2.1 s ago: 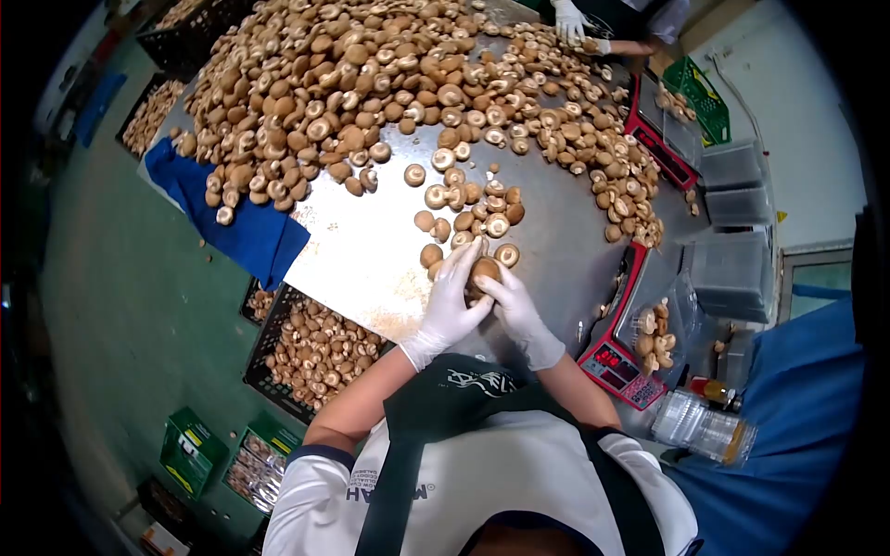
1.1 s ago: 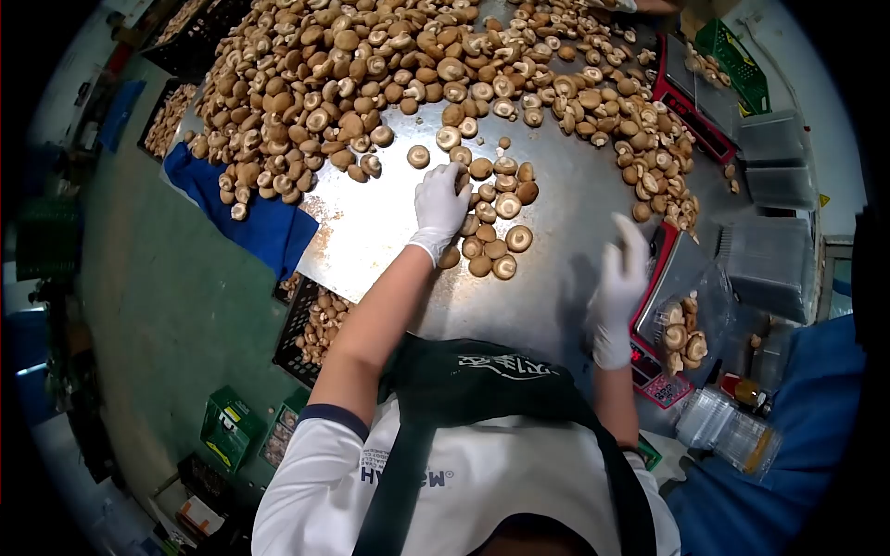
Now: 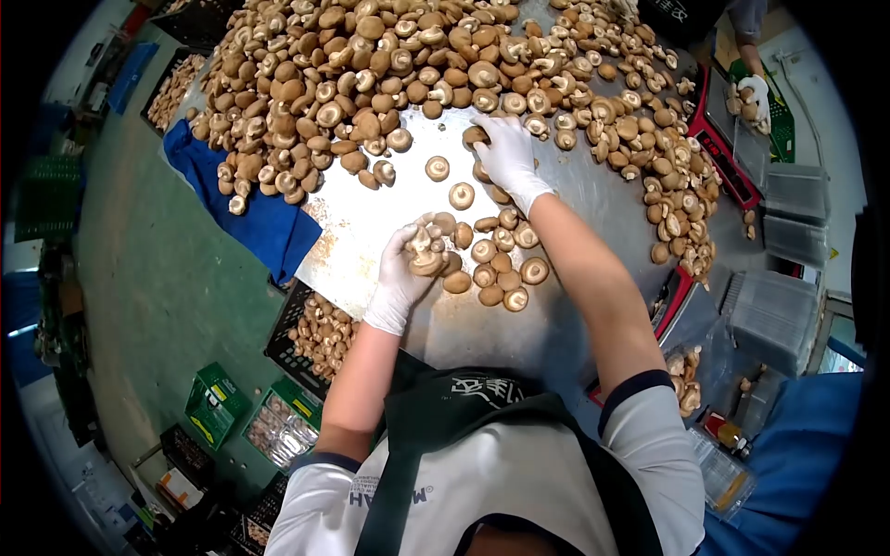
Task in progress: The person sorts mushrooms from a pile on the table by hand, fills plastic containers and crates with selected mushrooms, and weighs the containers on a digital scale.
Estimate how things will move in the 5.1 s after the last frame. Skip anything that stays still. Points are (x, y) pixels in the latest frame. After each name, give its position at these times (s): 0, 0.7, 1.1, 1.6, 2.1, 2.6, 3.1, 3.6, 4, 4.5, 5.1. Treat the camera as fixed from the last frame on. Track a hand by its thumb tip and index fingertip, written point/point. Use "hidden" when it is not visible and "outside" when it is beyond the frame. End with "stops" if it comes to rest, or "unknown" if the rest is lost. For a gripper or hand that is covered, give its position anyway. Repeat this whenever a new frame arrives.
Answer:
handful of brown mushrooms: (427, 249) (456, 256) (476, 278) (560, 314) (683, 391) (687, 370) (687, 370) (687, 370) (687, 370) hidden hidden
double handful of brown mushrooms: hidden hidden hidden hidden hidden (526, 278) (507, 265) (511, 232) (481, 243) (324, 349) hidden
left hand: (409, 226)/(432, 216) (460, 282)/(445, 248) (482, 315)/(466, 261) (574, 347)/(584, 300) (694, 403)/(716, 384) (567, 370)/(590, 340) (484, 297)/(435, 243) (495, 269)/(453, 199) (493, 250)/(478, 214) (352, 331)/(336, 314) (381, 330)/(338, 306)
right hand: (481, 142)/(477, 121) (482, 263)/(491, 227) (495, 308)/(523, 258) (599, 376)/(631, 346) (625, 424)/(639, 409) (553, 346)/(581, 318) (499, 287)/(554, 238) (543, 204)/(559, 181) (512, 225)/(506, 209) (372, 313)/(369, 291) (494, 271)/(531, 239)

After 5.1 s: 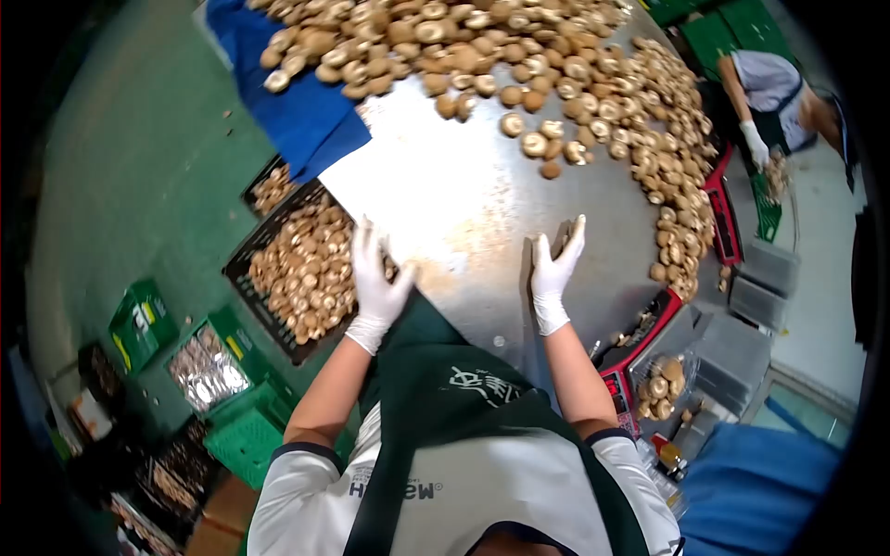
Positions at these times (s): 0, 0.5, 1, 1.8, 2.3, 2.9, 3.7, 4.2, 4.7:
small bunch of brown mushrooms: (545, 143) (545, 136) (549, 111) (501, 179) (311, 265) (392, 262) (434, 241) (298, 243) hidden
left hand: (413, 263)/(376, 222) (551, 144)/(516, 82) (557, 112)/(548, 78) (500, 163)/(496, 146) (280, 268)/(271, 252) (404, 282)/(356, 227) (418, 210)/(452, 205) (309, 228)/(302, 219) (438, 60)/(416, 24)
right hand: (539, 236)/(580, 218) (556, 134)/(578, 120) (567, 115)/(571, 100) (521, 181)/(525, 156) (330, 257)/(323, 239) (440, 219)/(383, 224) (544, 216)/(524, 201) (509, 233)/(502, 218) (463, 36)/(459, 15)

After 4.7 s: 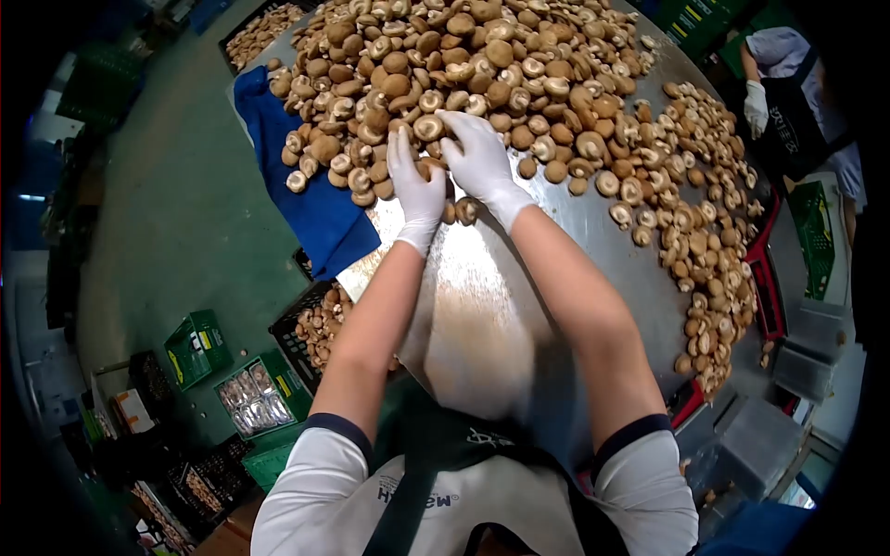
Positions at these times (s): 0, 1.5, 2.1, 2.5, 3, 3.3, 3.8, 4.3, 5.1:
handful of brown mushrooms: hidden (447, 266) (445, 268) (445, 267) (454, 258) (456, 242) (510, 330) (662, 455) (668, 495)
handful of brown mushrooms: hidden (529, 157) (526, 138) (520, 143) (491, 182) (531, 180) (574, 329) (642, 433) (647, 517)
left hand: (433, 163)/(404, 129) (444, 263)/(428, 233) (447, 261)/(431, 234) (450, 262)/(433, 234) (474, 261)/(450, 230) (469, 236)/(452, 217) (490, 289)/(531, 283) (648, 444)/(667, 408) (683, 466)/(681, 454)
right hand: (449, 139)/(444, 113) (530, 152)/(538, 136) (515, 130)/(512, 108) (518, 132)/(508, 132) (481, 197)/(486, 181) (517, 176)/(527, 167) (630, 322)/(578, 294) (674, 461)/(677, 433) (658, 535)/(671, 527)

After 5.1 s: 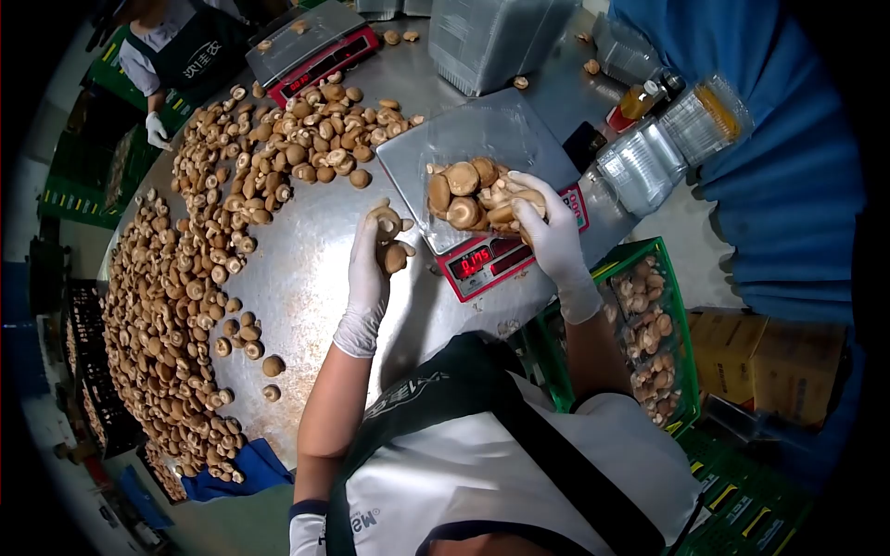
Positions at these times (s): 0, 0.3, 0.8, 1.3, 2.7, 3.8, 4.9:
clear plastic clamshell container: (476, 185) (476, 185) (476, 185) (476, 185) (476, 192) (460, 206) (584, 295)
handful of brown mushrooms: (391, 239) (386, 285) (356, 310) (368, 311) stops
handful of brown mushrooms: (520, 206) (553, 212) (388, 298) (405, 293) stops
left hand: (370, 217)/(388, 202) (365, 265)/(385, 254) (363, 311)/(348, 293) (365, 317)/(341, 296) (366, 220)/(360, 194) (416, 250)/(415, 253) (559, 330)/(570, 291)
right hand: (515, 202)/(512, 177) (548, 194)/(540, 180) (383, 306)/(380, 286) (441, 269)/(436, 242) (535, 219)/(533, 191) (527, 220)/(528, 191) (619, 325)/(615, 297)

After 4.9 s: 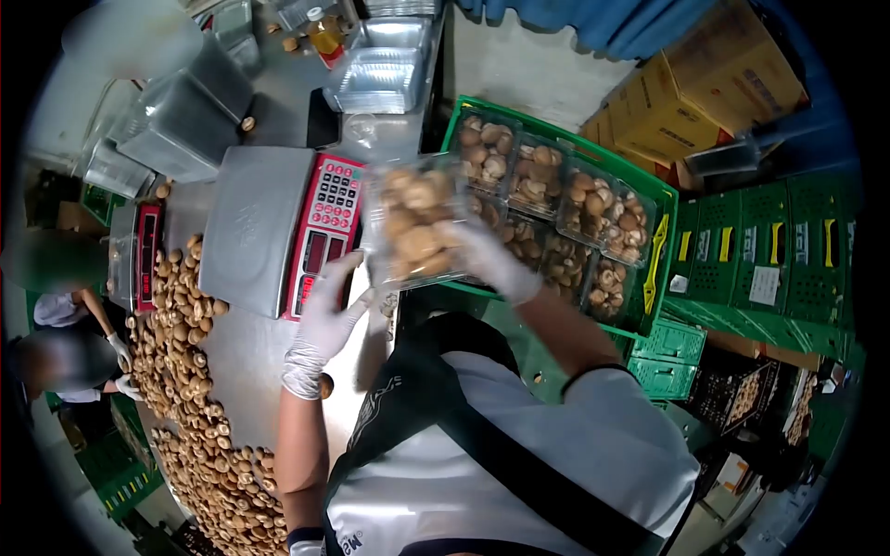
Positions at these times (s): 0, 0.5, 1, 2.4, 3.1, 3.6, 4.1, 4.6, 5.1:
clear plastic clamshell container: (417, 222) (515, 257) hidden hidden hidden hidden hidden hidden hidden
clear plastic clamshell container: hidden hidden (153, 167) (215, 325) (215, 325) (215, 325) (215, 325) (215, 325) hidden
handful of brown mushrooms: (297, 388) (297, 388) (297, 388) (331, 420) (310, 416) (224, 271) (232, 326) hidden hidden
handful of brown mushrooms: (306, 352) (306, 352) (306, 352) (292, 373) (288, 396) (216, 246) (219, 313) hidden hidden
left hand: (374, 296)/(356, 256) (341, 374)/(328, 356) (314, 452)/(307, 447) (318, 429)/(319, 416) (286, 430)/(285, 416) (223, 276)/(214, 268) (300, 419)/(286, 420) (336, 497)/(326, 507) (332, 488)/(322, 492)
right hand: (443, 227)/(428, 203) (541, 225)/(562, 199) (125, 159)/(130, 142) (302, 370)/(279, 367) (290, 406)/(268, 396) (225, 259)/(201, 243) (266, 378)/(252, 382) (243, 461)/(231, 460) (243, 458)/(233, 457)

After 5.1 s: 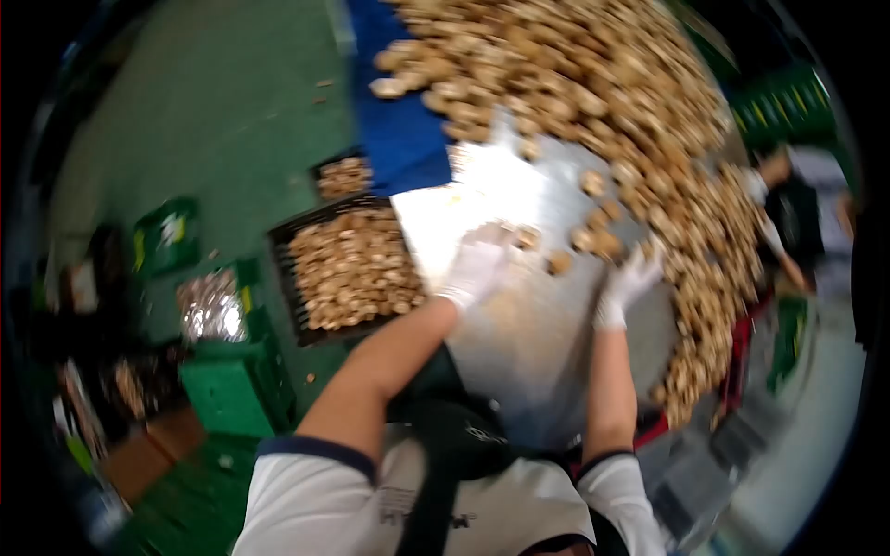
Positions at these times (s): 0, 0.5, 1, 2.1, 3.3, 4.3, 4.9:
bunch of brown mushrooms: hidden hidden (357, 303) (272, 433) (273, 327) (277, 318) (279, 316)
left hand: (504, 259)/(514, 235) (508, 261)/(511, 226) (341, 294)/(354, 291) (247, 444)/(247, 423) (273, 344)/(238, 320) (271, 320)/(267, 301) (278, 317)/(273, 298)
right hand: (639, 248)/(652, 238) (589, 237)/(592, 214) (368, 309)/(362, 283) (277, 408)/(265, 405) (286, 322)/(282, 328) (290, 327)/(290, 334) (292, 327)/(291, 333)

